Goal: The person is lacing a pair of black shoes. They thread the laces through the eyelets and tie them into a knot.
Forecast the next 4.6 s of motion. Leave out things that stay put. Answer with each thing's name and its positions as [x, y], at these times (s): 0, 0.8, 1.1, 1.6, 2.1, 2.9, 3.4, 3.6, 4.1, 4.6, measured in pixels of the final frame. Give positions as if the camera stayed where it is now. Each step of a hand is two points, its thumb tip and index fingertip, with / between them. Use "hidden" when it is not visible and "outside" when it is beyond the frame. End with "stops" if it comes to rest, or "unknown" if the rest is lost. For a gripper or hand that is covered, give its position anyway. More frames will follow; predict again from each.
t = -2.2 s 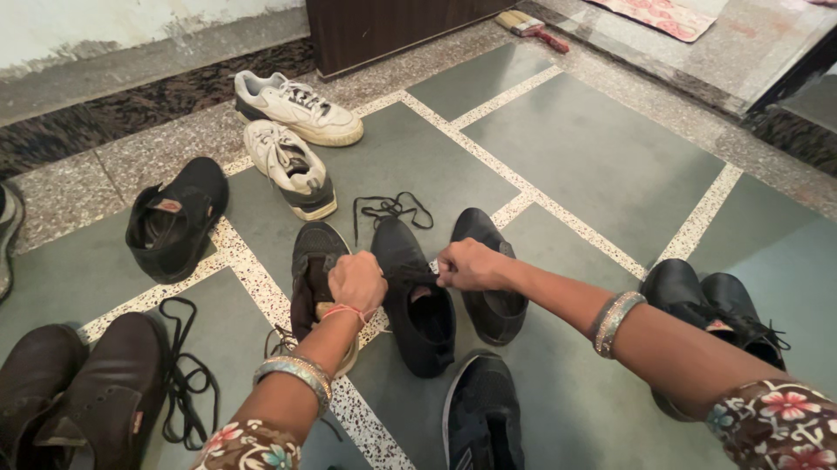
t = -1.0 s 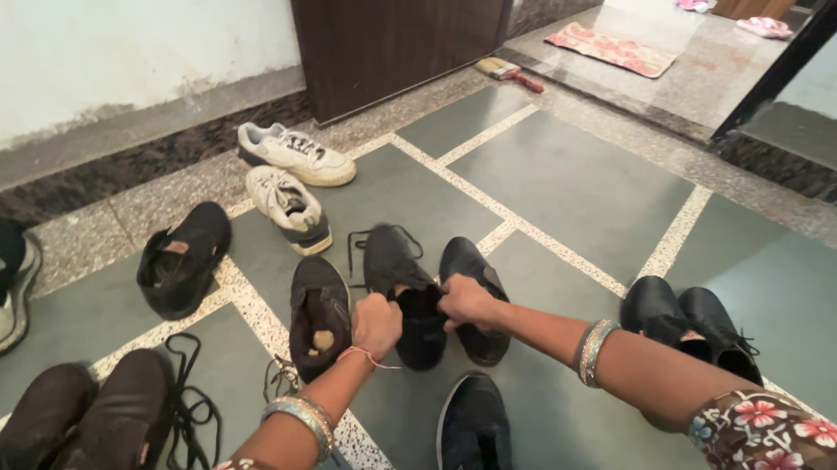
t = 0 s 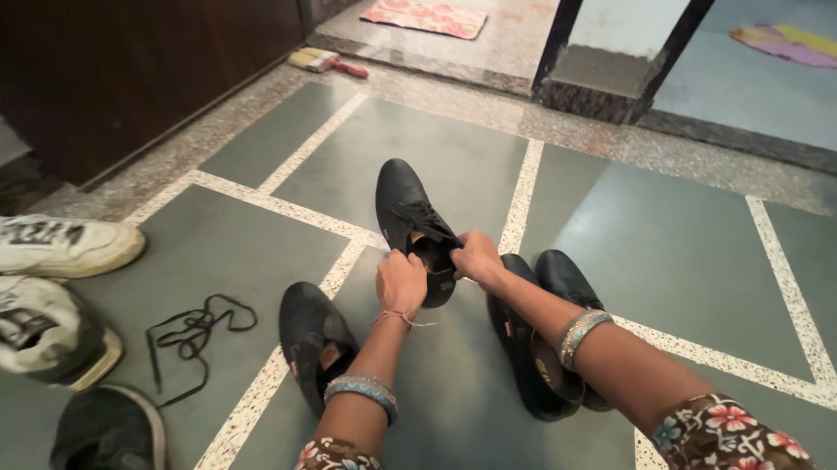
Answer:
black laced shoe: [413, 228] [405, 251] [394, 258] stops
black shoelace: [196, 332] [196, 332] [196, 332] [196, 332] [106, 356] outside hidden hidden hidden hidden
left hand: [413, 253]/[405, 263] [344, 285]/[331, 285] [184, 334]/[172, 330] [135, 417]/[126, 413] [110, 410]/[74, 390] outside unknown
right hand: [459, 254]/[453, 256] [402, 240]/[416, 225] [256, 316]/[252, 313] [196, 404]/[186, 392] [59, 351]/[75, 354] outside unknown

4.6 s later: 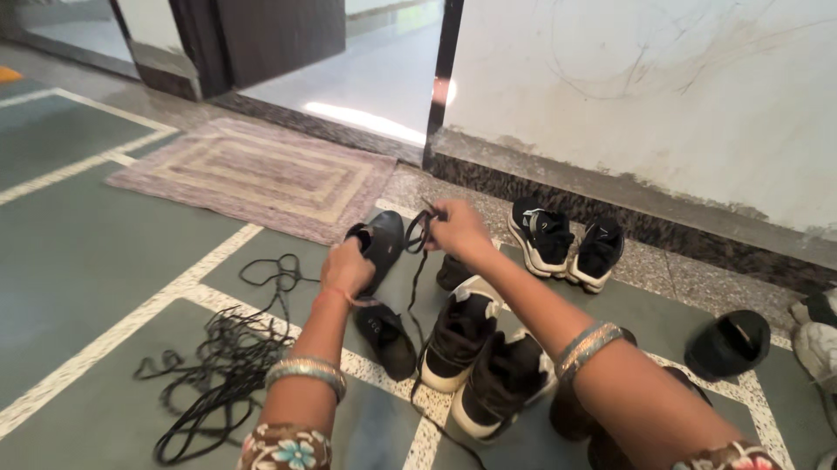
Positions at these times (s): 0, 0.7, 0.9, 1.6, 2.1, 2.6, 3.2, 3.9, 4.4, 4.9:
black shoelace: [418, 238] [418, 261] [426, 251] [726, 232] outside outside outside outside outside outside
black shoe with tan tongue label: [378, 248] [372, 238] [384, 213] [836, 200] outside outside outside stops
left hand: [364, 260]/[360, 243] [350, 260]/[340, 258] [355, 241]/[345, 238] [723, 266]/[705, 246] outside outside outside outside outside outside
right hand: [428, 223]/[428, 228] [433, 248]/[428, 251] [444, 234]/[441, 235] [771, 227]/[780, 247] outside outside outside outside outside outside

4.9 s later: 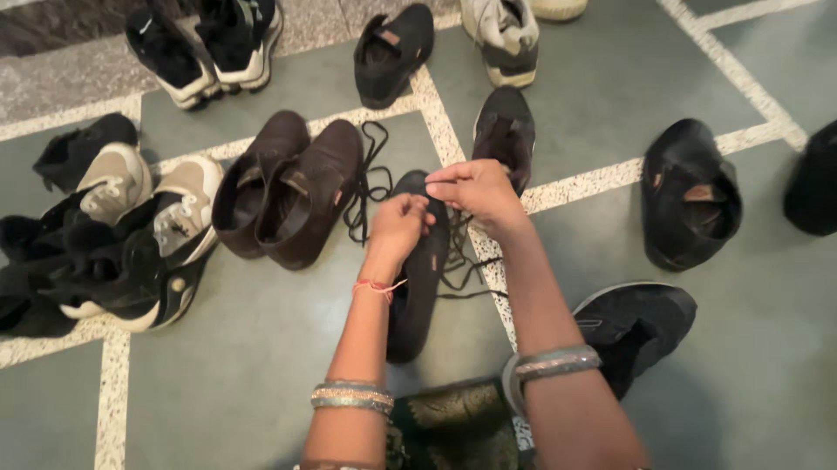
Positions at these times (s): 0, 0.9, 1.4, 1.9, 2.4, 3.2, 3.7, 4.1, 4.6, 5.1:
black shoelace: [455, 255] [458, 274] [468, 284] [515, 274] [458, 283] [513, 268] [512, 271] [468, 280] [456, 279] [374, 176]
left hand: [423, 205]/[430, 208] [413, 229]/[408, 218] [424, 228]/[421, 228] [425, 239]/[432, 236] [411, 238]/[421, 236] [415, 240]/[420, 237] [420, 240]/[420, 239] [412, 231]/[411, 224] [406, 206]/[395, 203] [160, 11]/[174, 36]
right hand: [430, 188]/[428, 181] [447, 238]/[444, 235] [450, 238]/[449, 233] [451, 242]/[448, 239] [440, 240]/[438, 234] [434, 237]/[432, 229] [439, 240]/[435, 233] [426, 236]/[438, 220] [421, 237]/[432, 219] [445, 242]/[454, 222]

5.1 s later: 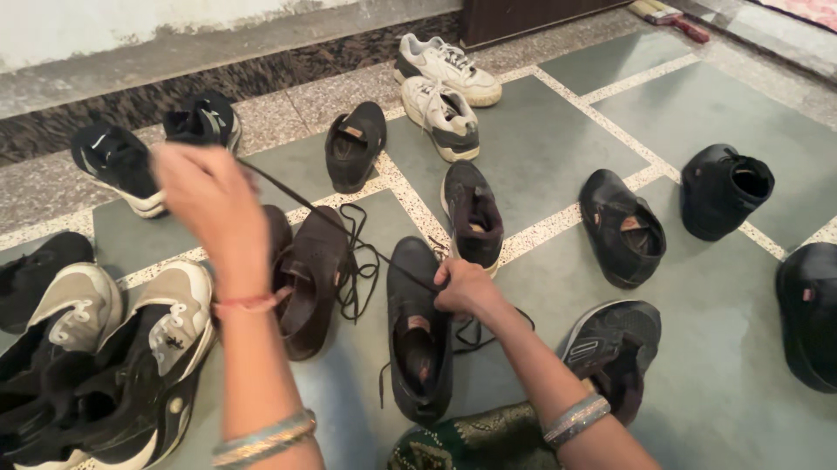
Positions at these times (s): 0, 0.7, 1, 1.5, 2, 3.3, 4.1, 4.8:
black shoelace: [379, 255] [455, 313] [462, 315] [491, 313] [489, 315] [450, 277] [459, 183] [436, 220]
left hand: [198, 148]/[207, 166] [392, 231]/[380, 241] [392, 273]/[375, 276] [383, 291]/[381, 299] [376, 297]/[385, 300] [277, 208]/[287, 211] [318, 136]/[326, 143] [338, 159]/[338, 169]
right hand: [441, 303]/[443, 283] [411, 230]/[406, 224] [511, 158]/[510, 152] [403, 290]/[400, 285] [395, 291]/[393, 284] [480, 249]/[483, 245] [495, 32]/[480, 86] [447, 175]/[420, 163]

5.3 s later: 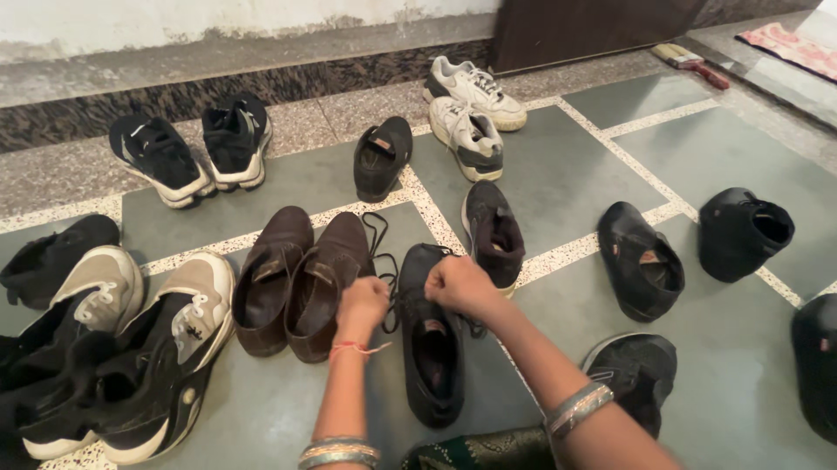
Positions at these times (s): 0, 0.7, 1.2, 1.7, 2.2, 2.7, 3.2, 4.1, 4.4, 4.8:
black shoelace: [445, 253] [451, 263] [441, 263] [434, 257] [434, 235] [464, 139] [410, 65] [468, 129] [416, 195] [424, 207]
left hand: [382, 289]/[384, 288] [342, 288]/[335, 277] [311, 261]/[308, 259] [344, 187]/[337, 175] [360, 155]/[359, 144] [398, 64]/[400, 51] [368, 9]/[416, 53] [425, 150]/[423, 165] [430, 147]/[437, 165] [415, 155]/[428, 168]
right hand: [429, 293]/[432, 291] [411, 307]/[428, 313] [413, 308]/[429, 313] [441, 273]/[444, 271] [432, 190]/[428, 188] outside outside [521, 89]/[507, 92] [470, 166]/[469, 132] [426, 173]/[433, 154]

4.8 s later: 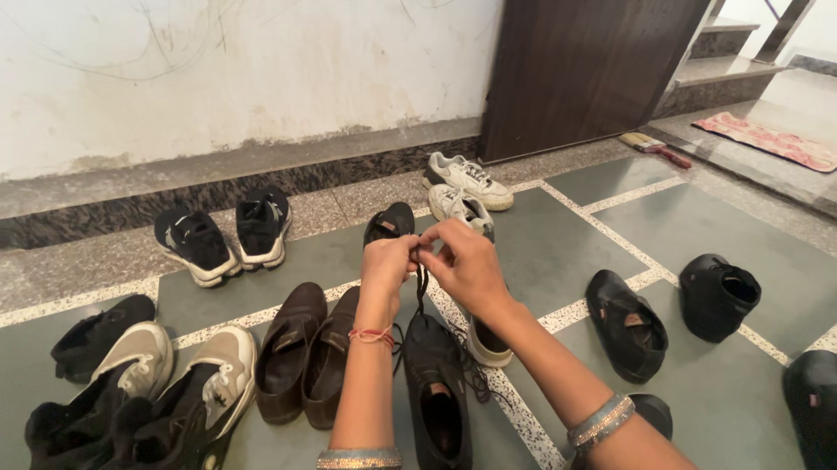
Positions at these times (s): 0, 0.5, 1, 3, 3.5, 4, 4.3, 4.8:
black shoelace: [421, 281] [418, 295] [422, 276] hidden hidden [472, 200] [446, 240] [408, 311]
left hand: [413, 240]/[424, 249] [401, 235]/[397, 222] [421, 246]/[420, 243] [425, 395]/[418, 395] [411, 387]/[410, 392] [414, 401]/[404, 394] [426, 408]/[407, 379] [427, 378]/[411, 377]
right hand: [421, 254]/[425, 240] [441, 241]/[444, 236] [433, 232]/[430, 228] unknown

